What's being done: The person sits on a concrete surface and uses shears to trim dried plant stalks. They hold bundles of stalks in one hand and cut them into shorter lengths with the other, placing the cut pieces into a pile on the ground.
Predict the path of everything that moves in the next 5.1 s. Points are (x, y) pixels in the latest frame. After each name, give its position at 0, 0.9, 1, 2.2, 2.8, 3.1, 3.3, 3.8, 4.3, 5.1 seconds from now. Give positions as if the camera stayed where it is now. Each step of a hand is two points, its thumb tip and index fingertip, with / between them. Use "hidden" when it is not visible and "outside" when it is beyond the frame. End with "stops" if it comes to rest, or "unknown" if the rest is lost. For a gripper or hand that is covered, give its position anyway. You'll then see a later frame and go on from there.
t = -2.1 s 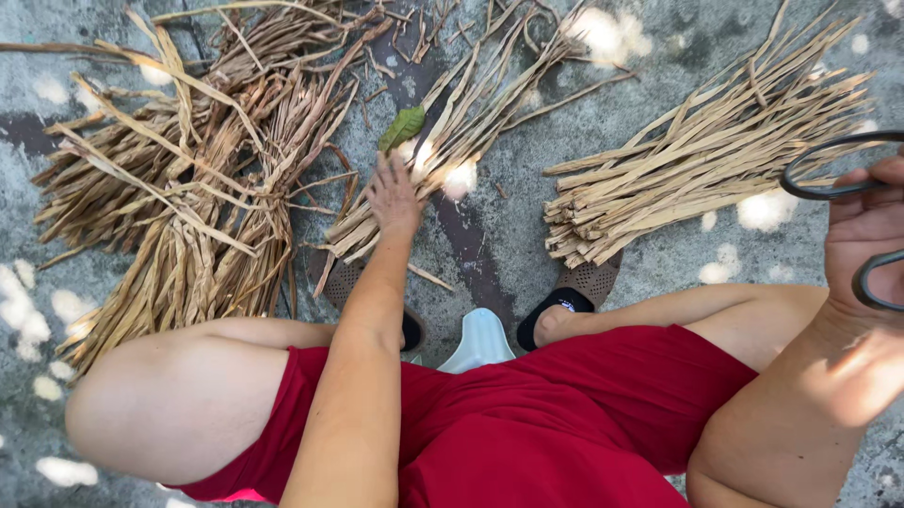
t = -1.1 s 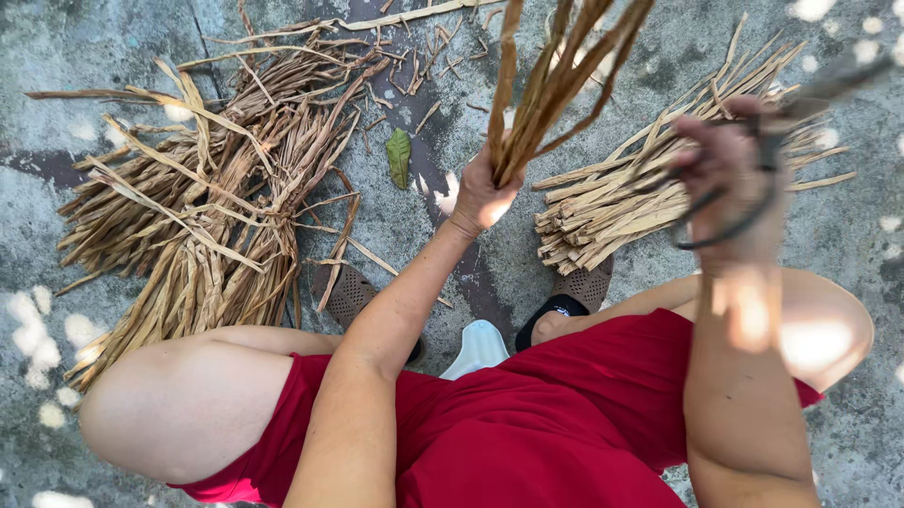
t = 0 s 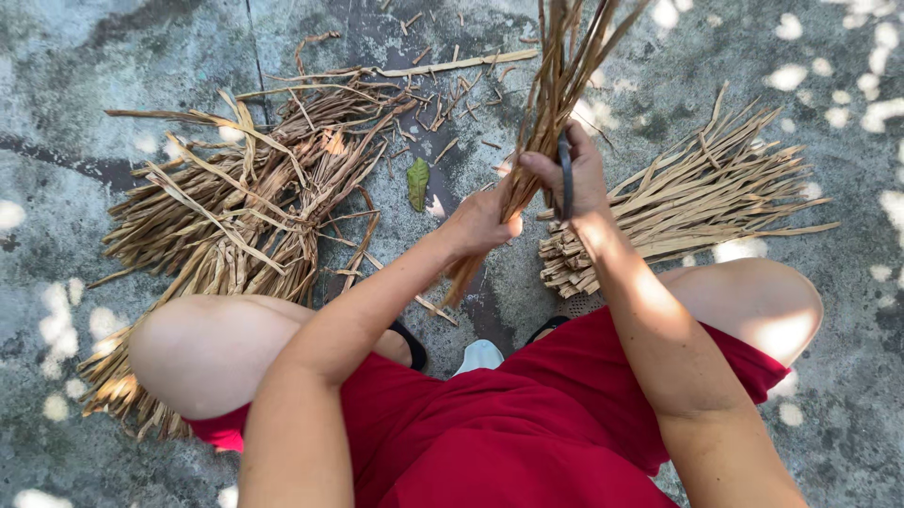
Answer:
black metal shears: (566, 162) (663, 131) (648, 149) (575, 170) (576, 173) (573, 172) (587, 162) (585, 162) (609, 152) (585, 158)
small bunch of dried stalks: (534, 152) (414, 139) (415, 141) (399, 168) (401, 174) (401, 173) (395, 171) (398, 175) (423, 185) (422, 193)
left hand: (519, 223)/(520, 173) (421, 152)/(431, 175) (421, 164)/(425, 181) (408, 187)/(411, 206) (415, 198)/(418, 209) (414, 198)/(417, 206) (409, 194)/(413, 205) (412, 203)/(414, 217) (425, 217)/(426, 228) (427, 226)/(419, 242)
right hand: (521, 158)/(535, 128) (621, 163)/(639, 121) (608, 181)/(627, 131) (557, 196)/(556, 173) (561, 196)/(557, 179) (557, 195)/(555, 183) (565, 185)/(565, 175) (564, 190)/(564, 171) (581, 184)/(591, 151) (568, 189)/(567, 169)

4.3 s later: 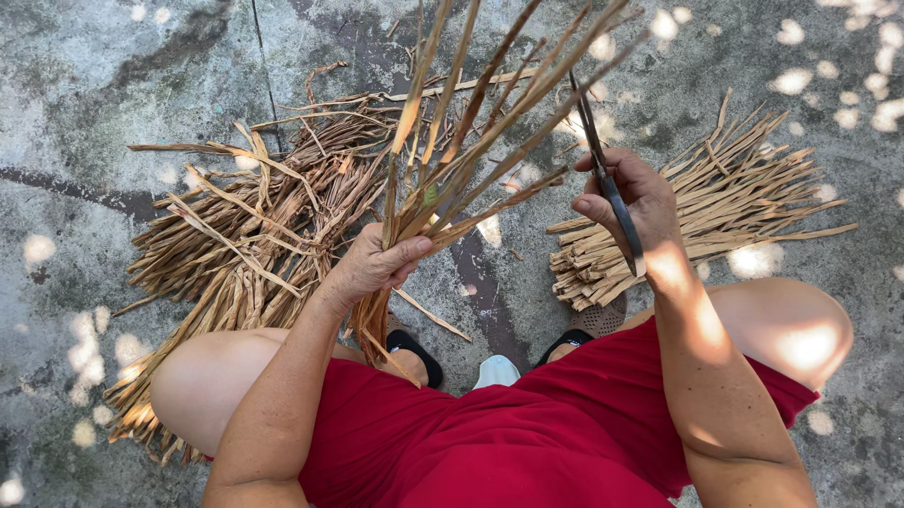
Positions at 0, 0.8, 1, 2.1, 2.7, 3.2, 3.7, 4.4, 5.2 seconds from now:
black metal shears: (602, 169) (578, 176) (578, 175) (598, 173) (664, 140) (644, 143) (570, 187) (539, 208) (544, 204)
small bunch of dried stalks: (421, 209) (420, 217) (417, 209) (447, 205) (413, 202) (411, 203) (402, 197) (407, 205) (421, 206)
left hand: (424, 240)/(426, 251) (426, 248)/(419, 265) (421, 239)/(418, 255) (427, 239)/(427, 216) (411, 234)/(414, 220) (415, 232)/(416, 230) (408, 222)/(411, 223) (415, 229)/(413, 239) (423, 234)/(424, 240)
right hand: (576, 202)/(584, 169) (563, 207)/(562, 187) (561, 204)/(559, 183) (571, 203)/(580, 179) (630, 151)/(637, 134) (611, 157)/(617, 148) (547, 204)/(551, 190) (516, 232)/(524, 211) (522, 224)/(530, 211)

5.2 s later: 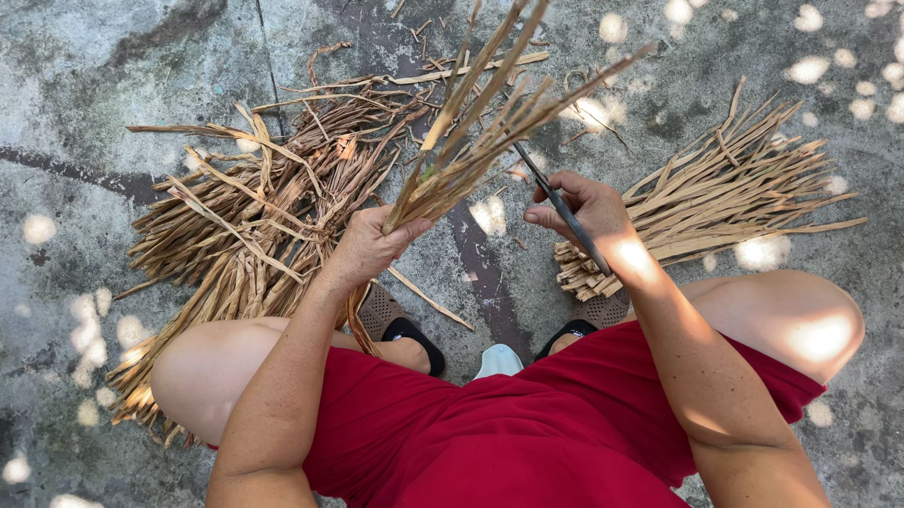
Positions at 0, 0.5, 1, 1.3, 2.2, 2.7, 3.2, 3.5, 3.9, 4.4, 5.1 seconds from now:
black metal shears: (551, 195) (591, 169) (580, 170) (604, 160) (627, 144) (630, 151) (559, 202) (547, 205) (562, 184) (505, 225) (707, 175)
small bunch of dried stalks: (424, 195) (402, 185) (417, 190) (433, 198) (424, 195) (414, 192) (399, 201) (403, 214) (410, 203) (426, 188) (639, 191)
left hand: (425, 223)/(427, 230) (410, 206)/(408, 201) (419, 217)/(418, 199) (426, 224)/(423, 205) (420, 218)/(418, 192) (411, 215)/(409, 182) (404, 215)/(401, 171) (406, 224)/(419, 176) (420, 209)/(417, 177) (430, 148)/(434, 167) (639, 267)/(632, 188)
right hand: (527, 215)/(536, 201) (562, 188)/(570, 165) (555, 194)/(563, 174) (574, 178)/(582, 158) (600, 157)/(603, 139) (592, 174)/(599, 153) (538, 229)/(547, 207) (528, 235)/(538, 209) (537, 209)/(547, 190) (477, 272)/(483, 191) (665, 147)/(675, 129)

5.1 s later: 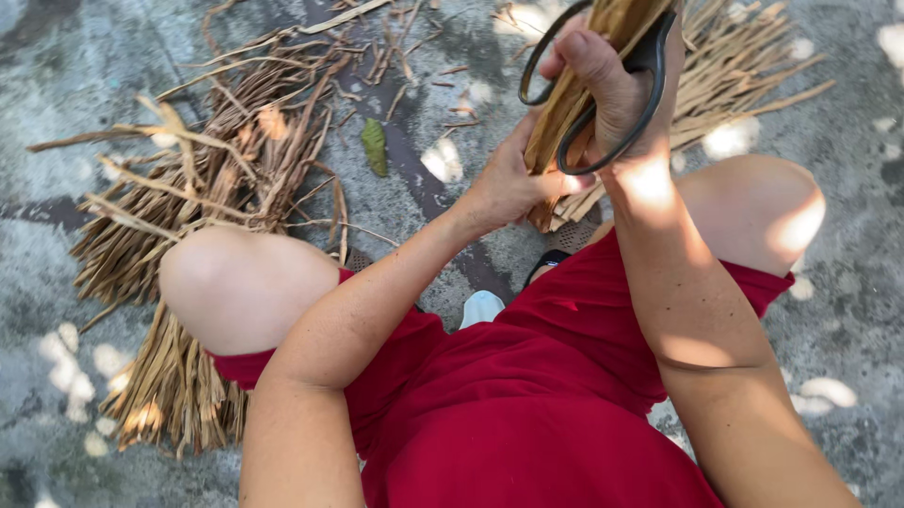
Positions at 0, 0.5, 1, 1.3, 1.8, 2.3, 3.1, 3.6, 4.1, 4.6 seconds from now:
black metal shears: (636, 63) outside (888, 181) (849, 199) (837, 179) (771, 101) (635, 23) (641, 15) outside outside
small bunch of dried stalks: (572, 99) (699, 71) (656, 113) hidden hidden hidden hidden hidden hidden hidden
long pale single stalk: (314, 28) (314, 28) (314, 28) (314, 28) outside outside (88, 122) (150, 358) stops
thick bundle of brown dried stalks: (233, 212) (233, 212) (233, 212) (233, 212) (233, 212) (233, 212) (233, 212) (224, 247) (205, 218) (14, 189)
left hand: (589, 184)/(570, 98) (649, 137)/(644, 91) (607, 188)/(575, 145) (446, 35)/(427, 19) (380, 24)/outside (396, 26)/(396, 15) (326, 162)/(315, 157) (279, 202)/(245, 188) (258, 182)/(213, 173) outside
right hand: (581, 39)/(594, 15) outside (856, 189)/(864, 183) (565, 312)/(561, 309) (566, 320)/(562, 321) (721, 130)/(709, 123) outside (616, 20)/(623, 11) (582, 8)/outside outside

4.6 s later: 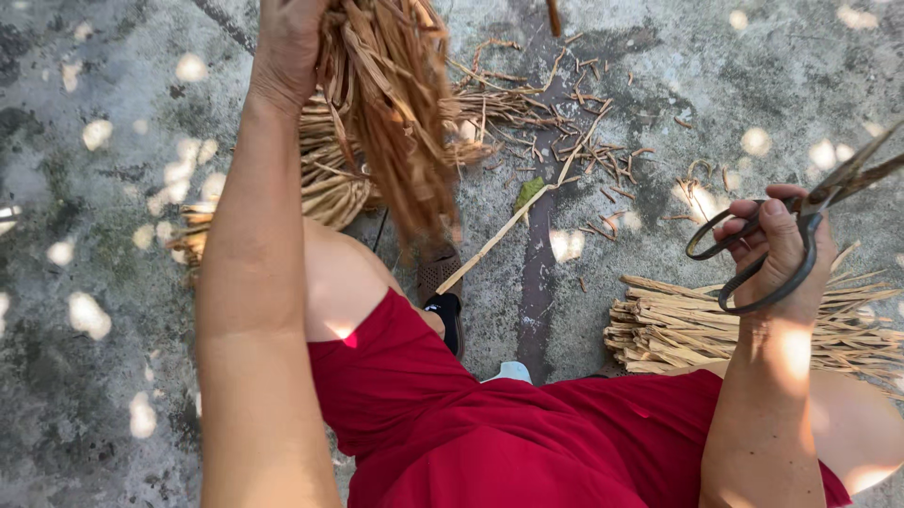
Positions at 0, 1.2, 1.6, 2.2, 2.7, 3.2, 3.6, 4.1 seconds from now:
black metal shears: (802, 214) (736, 205) (793, 185) (781, 183) (773, 182) (687, 232) (654, 225) (651, 225)
thick bundle of brown dried stalks: (370, 71) (711, 154) (738, 166) (758, 200) (671, 169) (613, 120) stops
left hand: (355, 1)/outside (721, 132)/(739, 126) (664, 59)/(673, 61) (696, 189)/(686, 179) (689, 175)/(628, 176) (668, 86)/(651, 70) (659, 88)/(650, 74) (665, 100)/(653, 88)
right hand: (771, 205)/(777, 194) (679, 188)/(746, 152) (777, 177)/(785, 149) (781, 182)/(789, 168) (718, 173)/(729, 164) (653, 242)/(667, 208) (626, 243)/(629, 224) (625, 241)/(619, 226)

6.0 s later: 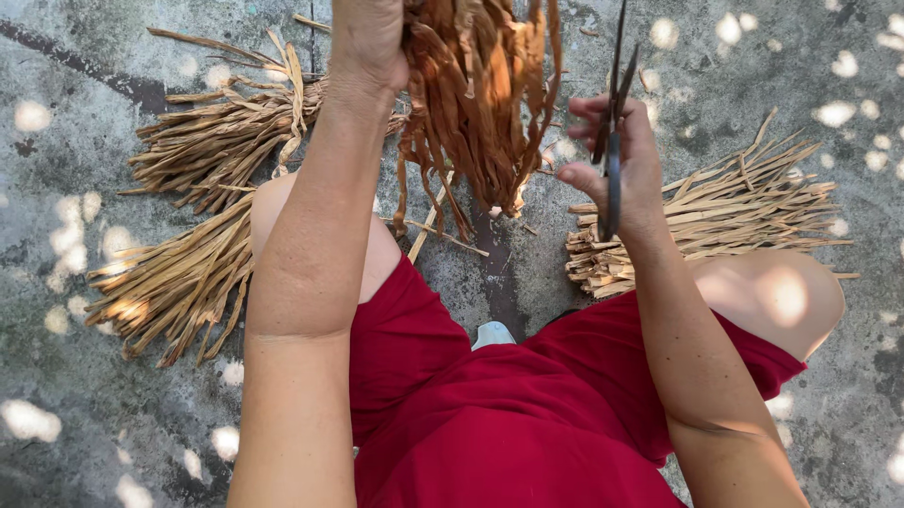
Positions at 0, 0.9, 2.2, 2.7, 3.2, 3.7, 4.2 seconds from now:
black metal shears: (613, 130) (634, 103) (572, 116) (541, 131) (600, 107) (835, 125) (832, 151)
thick bundle of brown dried stalks: (466, 71) (557, 131) (446, 123) (483, 119) (393, 81) (317, 99) (379, 134)
thin bunch of brown dried stalks: hidden hidden (551, 116) (530, 127) (578, 121) (773, 149) (760, 167)
left hand: outside (552, 173)/(550, 99) (443, 115)/(449, 59) (499, 126)/(476, 83) (417, 89)/(391, 40) (328, 126)/(288, 94) (391, 135)/(328, 82)
right hand: (556, 175)/(589, 107) (576, 115)/(604, 64) (563, 131)/(528, 102) (487, 149)/(511, 106) (548, 119)/(561, 98) (818, 94)/(821, 83) (854, 119)/(831, 137)

